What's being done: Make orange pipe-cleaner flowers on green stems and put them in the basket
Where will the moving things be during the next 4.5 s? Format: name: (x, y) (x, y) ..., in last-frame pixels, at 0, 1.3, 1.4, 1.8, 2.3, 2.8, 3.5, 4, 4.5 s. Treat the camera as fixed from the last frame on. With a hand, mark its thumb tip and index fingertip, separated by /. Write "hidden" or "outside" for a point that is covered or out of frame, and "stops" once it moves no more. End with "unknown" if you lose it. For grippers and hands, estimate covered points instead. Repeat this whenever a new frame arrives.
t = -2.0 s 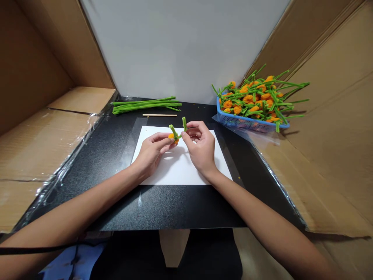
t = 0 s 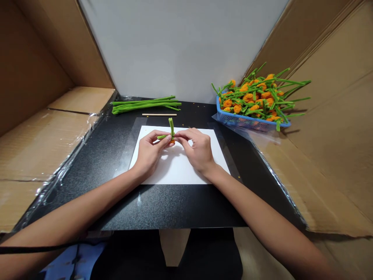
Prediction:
orange pipe-cleaner flower with green stem: (172, 135) (176, 138) (177, 140) (177, 138) (180, 148) (178, 141) (175, 136) stops
left hand: (175, 137)/(171, 135) (178, 140)/(172, 141) (179, 141)/(174, 142) (179, 137)/(173, 137) (178, 147)/(176, 149) (181, 144)/(175, 141) (175, 137)/(172, 137) (177, 137)/(172, 136) (178, 139)/(174, 137)
right hand: (177, 137)/(172, 139) (177, 141)/(182, 145) (177, 142)/(183, 146) (178, 132)/(180, 136) (177, 143)/(181, 149) (176, 137)/(179, 139) (174, 135)/(178, 134) (171, 138)/(172, 133) (172, 139)/(170, 135)

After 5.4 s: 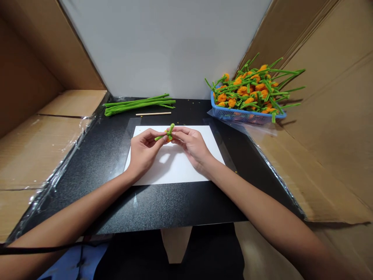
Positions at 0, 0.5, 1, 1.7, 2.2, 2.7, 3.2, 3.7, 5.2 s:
left hand: (172, 137)/(167, 135) (173, 139)/(168, 136) (170, 139)/(169, 135) (167, 146)/(171, 144) (170, 147)/(170, 147) (169, 137)/(165, 138) (170, 138)/(167, 139) (171, 135)/(169, 141) (170, 134)/(170, 134)
right hand: (170, 132)/(169, 131) (170, 133)/(170, 131) (170, 132)/(170, 130) (167, 138)/(167, 139) (167, 137)/(167, 139) (168, 133)/(163, 133) (168, 132)/(169, 133) (172, 132)/(170, 137) (169, 133)/(169, 134)

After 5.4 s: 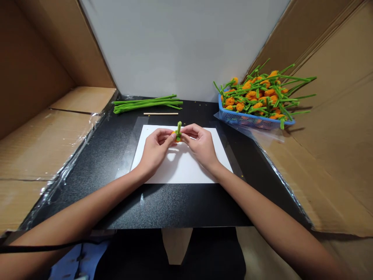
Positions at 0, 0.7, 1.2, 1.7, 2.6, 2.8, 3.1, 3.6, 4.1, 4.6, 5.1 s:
left hand: (178, 135)/(175, 134) (176, 134)/(171, 131) (178, 135)/(175, 134) (176, 136)/(169, 135) (176, 138)/(168, 129) (174, 136)/(166, 127) (176, 137)/(171, 132) (178, 140)/(175, 139) (178, 141)/(177, 139) (179, 141)/(174, 131) (181, 141)/(178, 125)
right hand: (178, 134)/(179, 134) (174, 134)/(180, 136) (178, 133)/(179, 135) (177, 136)/(174, 135) (182, 141)/(175, 144) (183, 136)/(174, 138) (176, 135)/(177, 139) (180, 142)/(177, 144) (181, 143)/(180, 146) (179, 140)/(179, 144) (177, 140)/(177, 143)

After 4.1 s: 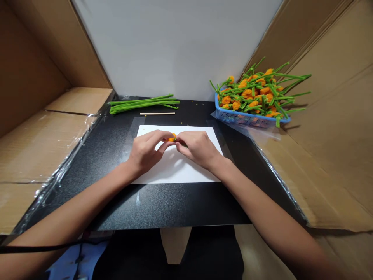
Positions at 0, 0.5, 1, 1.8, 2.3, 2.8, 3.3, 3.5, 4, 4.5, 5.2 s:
orange pipe-cleaner flower with green stem: (174, 139) (173, 137) (174, 136) (174, 139) (175, 134) (173, 128) (175, 134) (175, 135) (174, 134) (174, 132) (178, 143)
left hand: (174, 141)/(173, 139) (175, 140)/(170, 131) (177, 141)/(173, 124) (169, 137)/(175, 134) (169, 138)/(176, 136) (176, 135)/(172, 131) (179, 139)/(172, 136) (180, 141)/(173, 137) (178, 138)/(172, 136) (165, 125)/(170, 131) (164, 136)/(171, 142)
right hand: (177, 142)/(176, 145) (175, 140)/(176, 144) (172, 140)/(173, 143) (174, 140)/(173, 146) (177, 130)/(172, 134) (173, 130)/(174, 129) (175, 128)/(174, 133) (172, 131)/(172, 135) (171, 134)/(171, 133) (179, 124)/(176, 129) (174, 130)/(174, 142)

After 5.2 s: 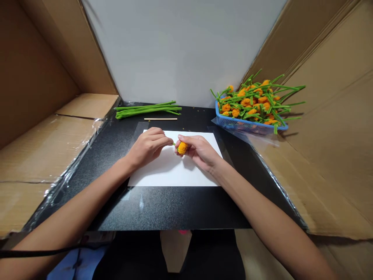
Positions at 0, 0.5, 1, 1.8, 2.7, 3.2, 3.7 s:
orange pipe-cleaner flower with green stem: (181, 148) (182, 148) (182, 137) (181, 139) (176, 141) (172, 143) (180, 135)
left hand: (167, 141)/(173, 147) (168, 143)/(173, 148) (170, 140)/(172, 140) (173, 142)/(175, 137) (175, 139)/(172, 141) (174, 144)/(170, 149) (167, 133)/(166, 138)
right hand: (177, 135)/(177, 146) (177, 136)/(177, 150) (180, 141)/(182, 133) (179, 135)/(175, 134) (177, 139)/(177, 132) (175, 142)/(172, 136) (181, 136)/(179, 130)

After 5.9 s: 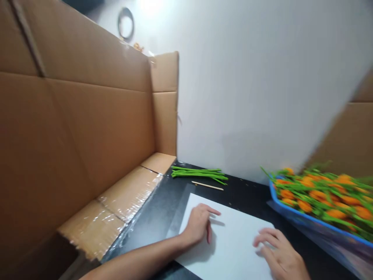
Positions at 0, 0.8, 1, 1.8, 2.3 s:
left hand: (208, 206)/(221, 214) (198, 197)/(202, 190) (197, 190)/(197, 185) (197, 183)/(195, 178) (186, 177)/(188, 174)

